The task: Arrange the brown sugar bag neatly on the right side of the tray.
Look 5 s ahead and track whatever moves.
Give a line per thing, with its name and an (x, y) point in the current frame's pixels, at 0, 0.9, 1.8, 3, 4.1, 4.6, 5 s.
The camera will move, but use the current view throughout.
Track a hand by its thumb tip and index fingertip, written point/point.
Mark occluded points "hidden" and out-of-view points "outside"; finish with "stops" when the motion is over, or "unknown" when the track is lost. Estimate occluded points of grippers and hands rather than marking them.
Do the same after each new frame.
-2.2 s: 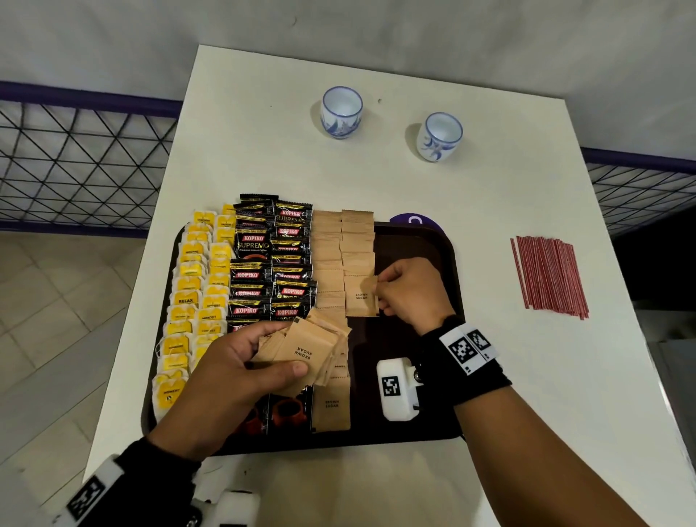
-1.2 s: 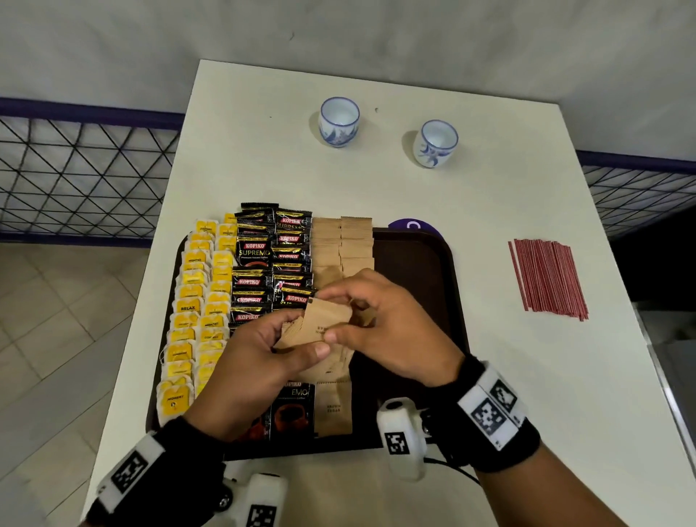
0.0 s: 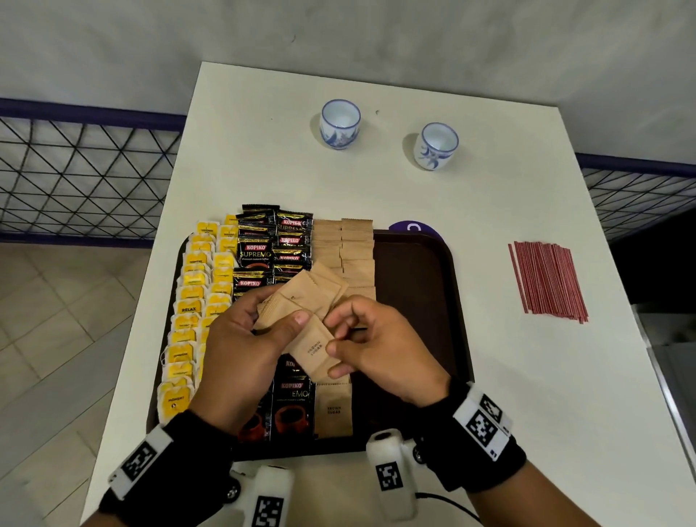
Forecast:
stack of brown sugar packets: (298, 301) (278, 317) (293, 320) (295, 325) (282, 338) (288, 338) (299, 339)
brown sugar packet: (314, 348) (371, 322) (362, 320) hidden (361, 304) stops
brown sugar packet: hidden hidden hidden (332, 352) (364, 336) (361, 330) (359, 325)
left hand: (302, 316)/(293, 288) (280, 328)/(269, 300) (289, 335)/(282, 304) (301, 330)/(295, 306) (288, 346)/(283, 320) (292, 348)/(288, 319) (302, 347)/(300, 315)
right hand: (329, 347)/(326, 330) (390, 324)/(390, 319) (373, 302)/(371, 297) (328, 334)/(334, 327) (382, 328)/(381, 329) (388, 323)/(377, 327) (367, 310)/(366, 308)

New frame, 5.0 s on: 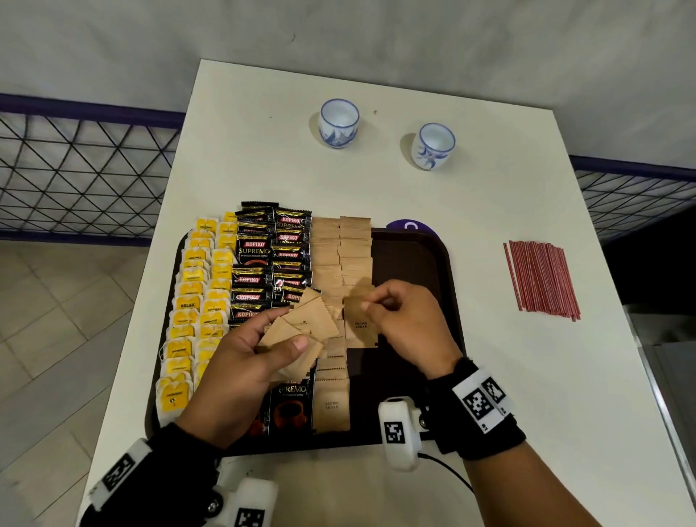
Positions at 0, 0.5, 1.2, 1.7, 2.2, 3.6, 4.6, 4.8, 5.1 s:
brown sugar packet: hidden (336, 304) (343, 306) (381, 324) (361, 339) (360, 332) stops
brown sugar packet: hidden hidden hidden hidden hidden (341, 308) (364, 359) (364, 355) (364, 352)
left hand: (301, 342)/(299, 311) (304, 333)/(302, 306) (299, 327)/(298, 306) (290, 329)/(288, 306) (291, 338)/(289, 314) (302, 344)/(305, 314) (289, 348)/(290, 317) stops
right hand: (365, 306)/(364, 305) (343, 313)/(345, 315) (347, 317)/(349, 300) (393, 320)/(392, 312) (375, 328)/(378, 328) (358, 306)/(347, 297) (376, 338)/(373, 340) (377, 336)/(375, 337) (376, 332)/(375, 331)

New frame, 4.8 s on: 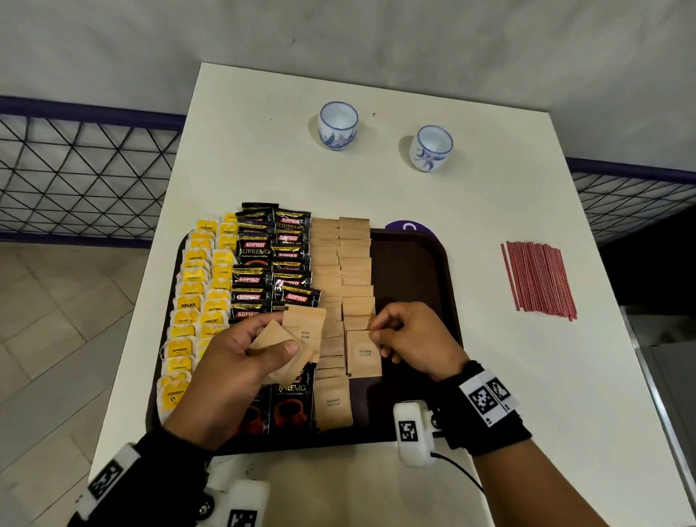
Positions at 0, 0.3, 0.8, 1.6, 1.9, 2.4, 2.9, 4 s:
stack of brown sugar packets: (289, 341) (292, 342) (364, 433) (354, 439) (352, 429) (340, 395) (316, 356) (332, 409)
brown sugar packet: hidden hidden hidden hidden hidden hidden (349, 337) (395, 365)
left hand: (290, 348)/(292, 316) (294, 349)/(297, 319) (356, 437)/(380, 420) (342, 445)/(365, 428) (336, 434)/(366, 418) (343, 402)/(356, 376) (324, 357)/(336, 324) (338, 417)/(364, 394)
right hand: (376, 335)/(374, 336) (375, 332)/(373, 331) (378, 335)/(376, 334) (383, 331)/(381, 330) (376, 334)/(375, 332) (374, 328)/(375, 328) (363, 320)/(362, 320) (400, 344)/(394, 342)

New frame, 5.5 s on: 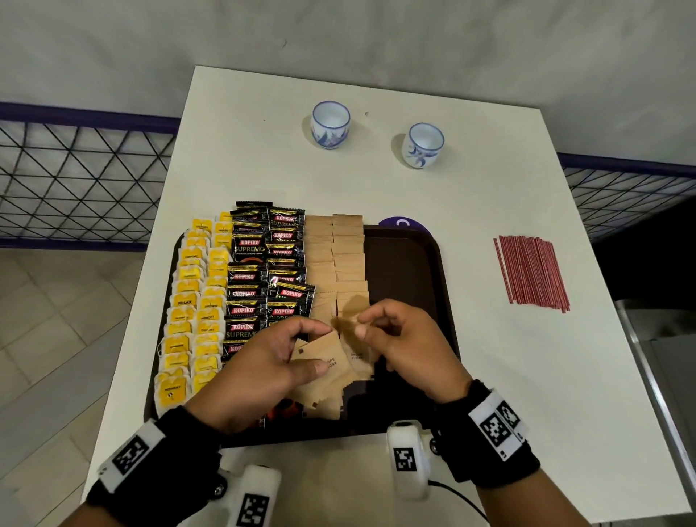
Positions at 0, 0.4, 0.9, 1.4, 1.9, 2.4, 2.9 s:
stack of brown sugar packets: (322, 372) (310, 360) (309, 369) (312, 370) (297, 366) (298, 368) (307, 367)
brown sugar packet: (326, 359) (331, 342) (355, 350) (354, 352) (367, 377) (358, 373) (358, 370)
left hand: (322, 369)/(331, 336) (324, 349)/(325, 332) (318, 341)/(337, 334) (325, 344)/(336, 344) (298, 363)/(318, 341) (302, 365)/(315, 346) (313, 353)/(328, 342)
right hand: (358, 329)/(360, 323) (339, 360)/(341, 341) (363, 331)/(361, 334) (370, 339)/(372, 335) (383, 362)/(381, 363) (371, 359)/(371, 361) (371, 356)/(377, 355)

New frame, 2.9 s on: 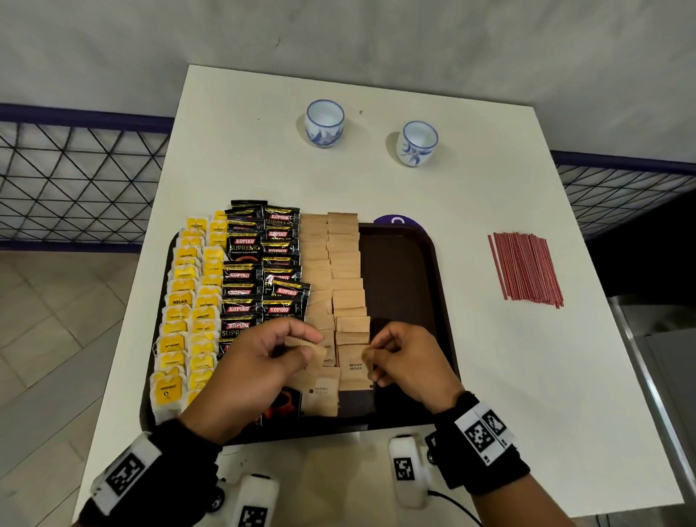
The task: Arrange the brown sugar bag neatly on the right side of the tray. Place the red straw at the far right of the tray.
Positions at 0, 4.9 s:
bunch of red straws: (525, 269) (495, 266)
right hand: (367, 353)/(373, 352) (492, 282)/(495, 284)

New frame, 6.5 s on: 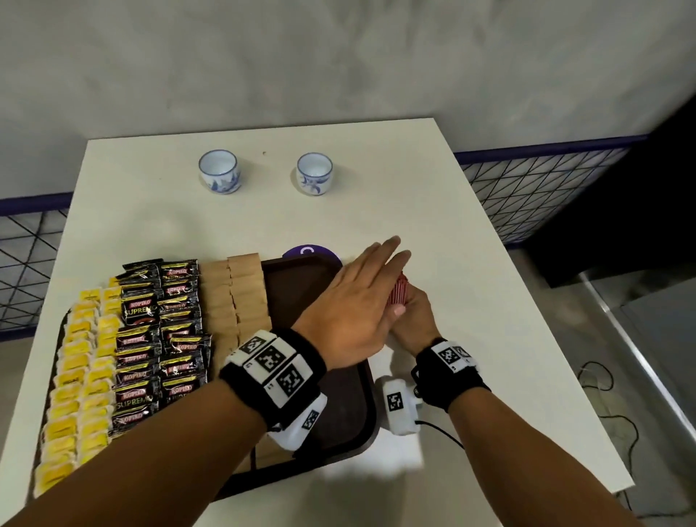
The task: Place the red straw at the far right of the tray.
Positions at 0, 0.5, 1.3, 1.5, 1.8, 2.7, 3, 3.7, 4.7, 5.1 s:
bunch of red straws: (399, 293) hidden hidden hidden (370, 297) (317, 296) (315, 296) (315, 306) (309, 316) (301, 318)
left hand: (398, 303)/(401, 253) (420, 314)/(431, 286) (437, 288)/(413, 302) (438, 276)/(427, 275) (364, 286)/(358, 263) (26, 408)/(18, 416) (45, 421)/(36, 429) (50, 424)/(48, 429) (50, 430)/(49, 429) (44, 434)/(46, 429)
right hand: (371, 303)/(383, 310) (390, 304)/(385, 293) (376, 303)/(372, 295) (376, 306)/(375, 305) (353, 307)/(364, 314) (311, 310)/(327, 300) (311, 312)/(327, 302) (302, 322)/(329, 306) (292, 315)/(327, 276) (286, 340)/(280, 279)

